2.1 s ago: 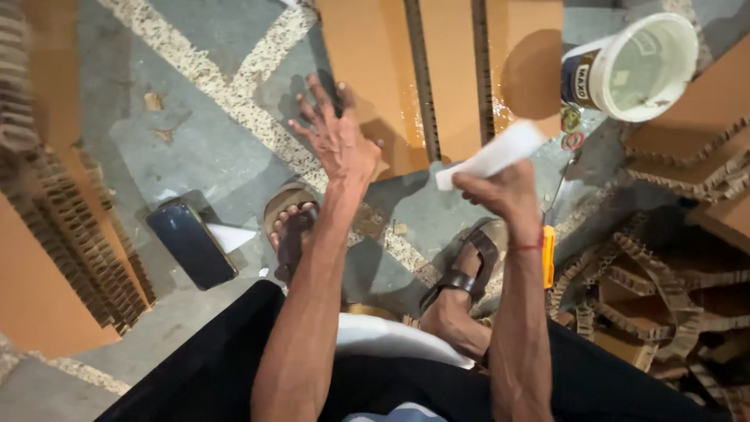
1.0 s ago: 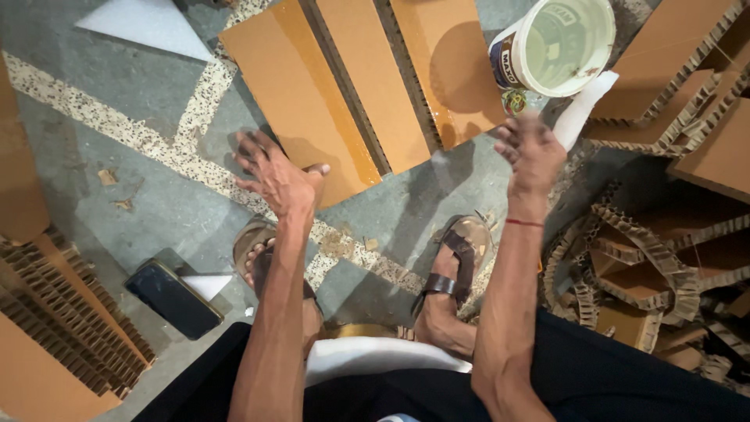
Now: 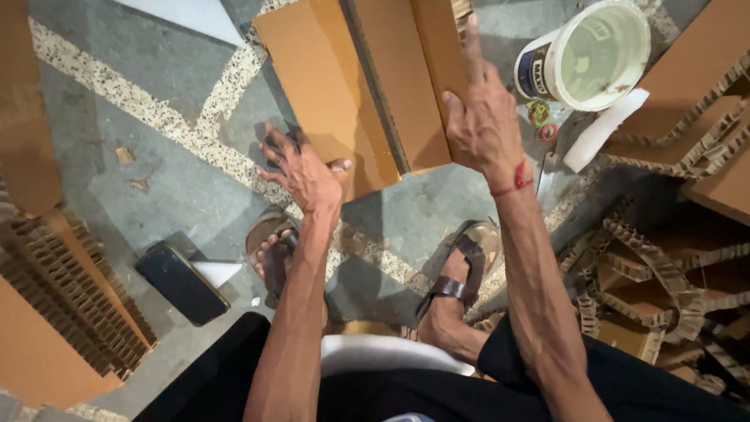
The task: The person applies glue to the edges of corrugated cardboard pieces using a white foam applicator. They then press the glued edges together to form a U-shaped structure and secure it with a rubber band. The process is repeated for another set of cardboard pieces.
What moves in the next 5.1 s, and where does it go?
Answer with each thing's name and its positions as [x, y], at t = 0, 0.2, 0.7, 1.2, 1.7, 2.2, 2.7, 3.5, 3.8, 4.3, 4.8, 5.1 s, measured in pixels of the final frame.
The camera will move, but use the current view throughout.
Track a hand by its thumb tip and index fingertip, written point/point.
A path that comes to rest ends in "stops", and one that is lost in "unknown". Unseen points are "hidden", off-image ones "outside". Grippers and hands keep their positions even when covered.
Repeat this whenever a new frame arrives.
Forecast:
grooved honeycomb cardboard panel: [369, 88] [367, 82] [364, 76] [387, 72] [404, 55] [411, 59] [427, 103] [429, 103] [430, 104] [429, 104] [425, 107] [422, 107]
left hand: [345, 165]/[299, 129] [347, 165]/[298, 129] [340, 152]/[305, 130] [390, 123]/[322, 80] [409, 119]/[362, 56] [402, 117]/[364, 50] [393, 160]/[376, 86] [402, 154]/[390, 84] [401, 153]/[389, 85] [405, 145]/[392, 83] [422, 106]/[409, 75] [435, 110]/[426, 49]
right hand: [452, 99]/[489, 28] [450, 93]/[470, 27] [438, 92]/[461, 24] [439, 92]/[477, 20] [435, 88]/[475, 19] [441, 99]/[482, 27] [435, 155]/[491, 101] [437, 149]/[489, 96] [437, 148]/[491, 97] [434, 149]/[487, 97] [432, 143]/[487, 97] [430, 140]/[486, 95]

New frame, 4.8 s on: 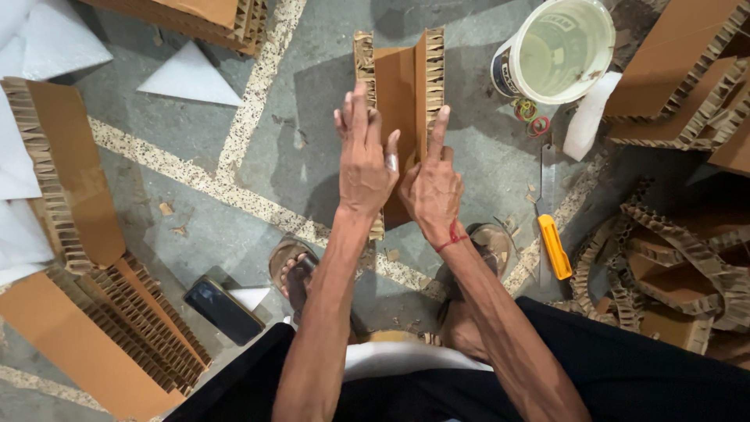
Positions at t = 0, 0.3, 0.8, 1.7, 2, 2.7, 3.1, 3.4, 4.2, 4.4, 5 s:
bunch of coloured rubber bands: [524, 109] [524, 109] [524, 109] [524, 109] [524, 109] [531, 126] [511, 150] stops
left hand: [394, 132]/[376, 108] [413, 131]/[389, 80] [421, 128]/[437, 91] [426, 130]/[438, 95] [430, 125]/[441, 93] stops
right hand: [416, 162]/[454, 111] [415, 159]/[453, 110] [402, 158]/[450, 109] [413, 185]/[459, 138] [499, 157]/[508, 144] [531, 125]/[532, 126] [529, 161]/[530, 166] [535, 162]/[531, 166] [536, 149]/[542, 137] [527, 142]/[533, 129] [533, 157]/[544, 140]

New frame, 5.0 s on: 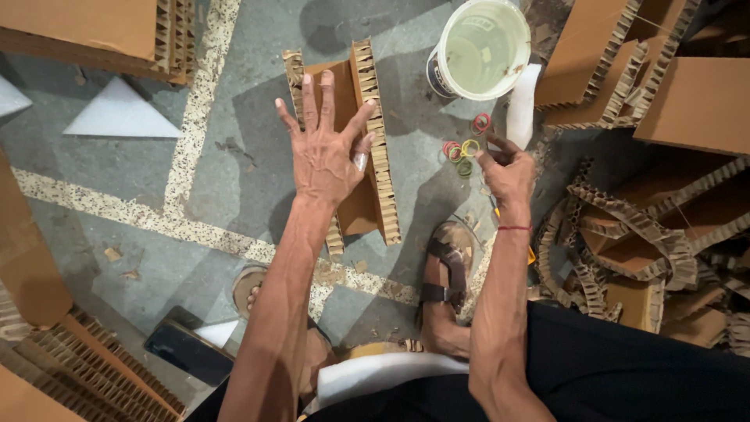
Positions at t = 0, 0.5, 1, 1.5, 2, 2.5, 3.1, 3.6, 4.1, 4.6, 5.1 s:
grooved honeycomb cardboard panel: [345, 148] [342, 152] [329, 152] [325, 155] [320, 158] [353, 175] [355, 174] [347, 179] [322, 231] stops
yellow rubber band: [470, 149] [434, 128] hidden hidden hidden hidden hidden hidden [447, 159] [413, 299] [270, 206]
left hand: [371, 135]/[375, 104] [369, 137]/[374, 104] [360, 125]/[342, 82] [333, 108]/[308, 119] [232, 194]/[273, 119] [265, 169]/[299, 142] [270, 172]/[299, 153] [270, 168]/[296, 141] [205, 176]/[223, 155] [385, 294]/[377, 273] [125, 243]/[117, 169]
right hand: [479, 155]/[488, 137] [445, 139]/[442, 129] [393, 110]/[382, 111] [390, 116]/[374, 109] [420, 153]/[417, 124] [423, 159]/[419, 140] [398, 168]/[409, 150] [393, 166]/[396, 148] [452, 173]/[450, 156] [448, 308]/[471, 299] [436, 233]/[424, 160]

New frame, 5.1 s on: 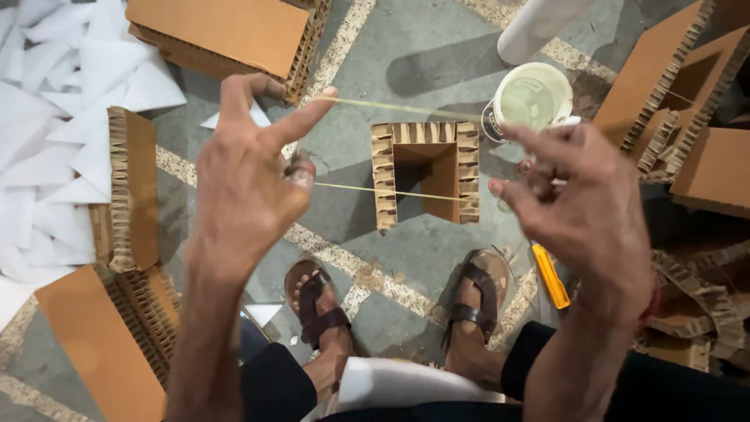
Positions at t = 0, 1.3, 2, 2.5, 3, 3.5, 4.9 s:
grooved honeycomb cardboard panel: [425, 172] [442, 191] [445, 191] [445, 185] [441, 184] [433, 183] [435, 163]
yellow rubber band: [398, 150] [433, 244] [414, 239] [415, 229] [412, 228] [409, 234] hidden
left hand: [300, 161]/[324, 108] [381, 230]/[399, 150] [384, 225]/[400, 139] [381, 231]/[399, 131] [383, 239]/[389, 131] [396, 236]/[384, 132] [397, 212]/[368, 138]
right hand: [503, 196]/[502, 142] [469, 258]/[472, 162] [434, 250]/[466, 175] [442, 216]/[474, 183] [439, 212]/[483, 175] [435, 210]/[482, 174] [408, 212]/[431, 194]

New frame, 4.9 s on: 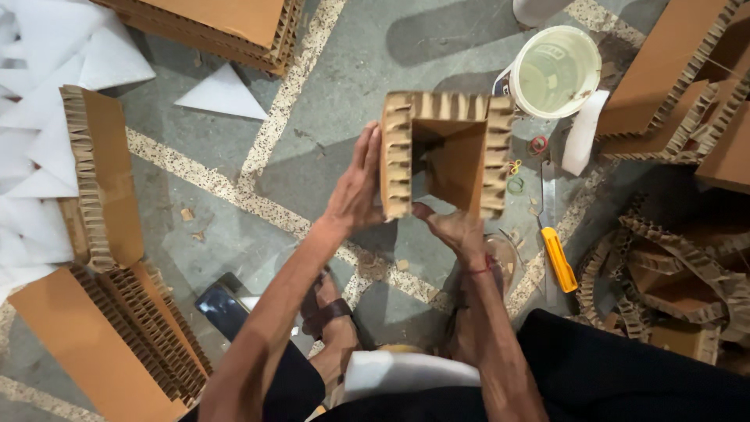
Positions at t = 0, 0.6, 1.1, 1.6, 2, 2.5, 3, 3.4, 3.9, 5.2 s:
grooved honeycomb cardboard panel: [445, 155] [418, 166] [418, 168] [419, 170] [420, 166] [422, 162] [424, 165] [423, 166] stops
left hand: [403, 210]/[371, 132] [396, 193]/[365, 144] [399, 189]/[371, 142] [398, 187]/[380, 154] [395, 182]/[380, 151] [398, 182]/[376, 151] [396, 186]/[377, 155] [397, 186]/[377, 155] [397, 186]/[378, 155] [407, 183]/[367, 133]
right hand: [415, 207]/[440, 185] [428, 197]/[441, 183] [434, 167]/[444, 174] [467, 152]/[481, 131] [427, 179]/[448, 151] [431, 179]/[444, 159] [431, 181]/[444, 162] [432, 182]/[444, 162] [432, 182]/[445, 162] [429, 181]/[470, 143]

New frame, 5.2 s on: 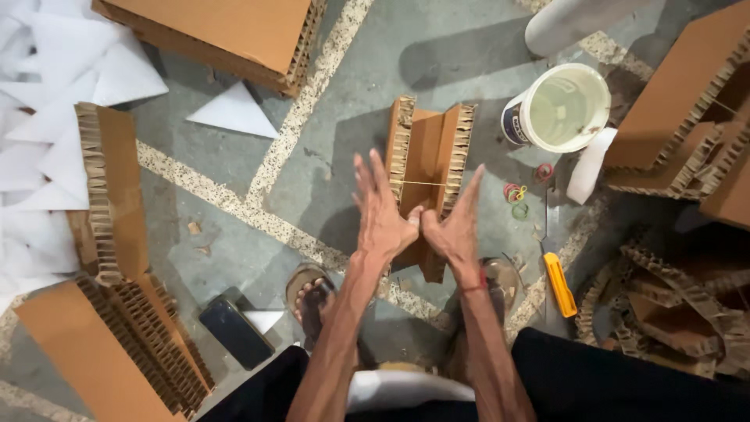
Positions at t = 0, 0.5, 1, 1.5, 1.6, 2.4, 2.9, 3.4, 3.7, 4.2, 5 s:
grooved honeycomb cardboard panel: [425, 188] [427, 170] [422, 158] [419, 185] [424, 188] [427, 188] [428, 190] [432, 184] [432, 190] [432, 186] [459, 175]
yellow rubber band: [423, 183] [421, 183] [419, 183] [417, 183] [422, 189] [424, 187] [426, 190] [432, 186] [429, 191] [429, 187] [470, 163]
left hand: [412, 200]/[374, 149] [423, 163]/[405, 111] [423, 145]/[405, 96] [431, 202]/[385, 152] [445, 223]/[386, 158] [444, 217]/[388, 157] [450, 218]/[393, 158] [452, 216]/[397, 157] [447, 220]/[389, 168] [437, 225]/[378, 181] [443, 232]/[418, 192]
right hand: [434, 199]/[478, 163] [446, 134]/[478, 93] [443, 122]/[479, 86] [462, 80]/[491, 57] [470, 78]/[490, 58] [468, 89]/[477, 74] [481, 174]/[517, 162] [461, 218]/[486, 203] [462, 218]/[485, 203] [462, 217]/[481, 201] [477, 245]/[494, 231]

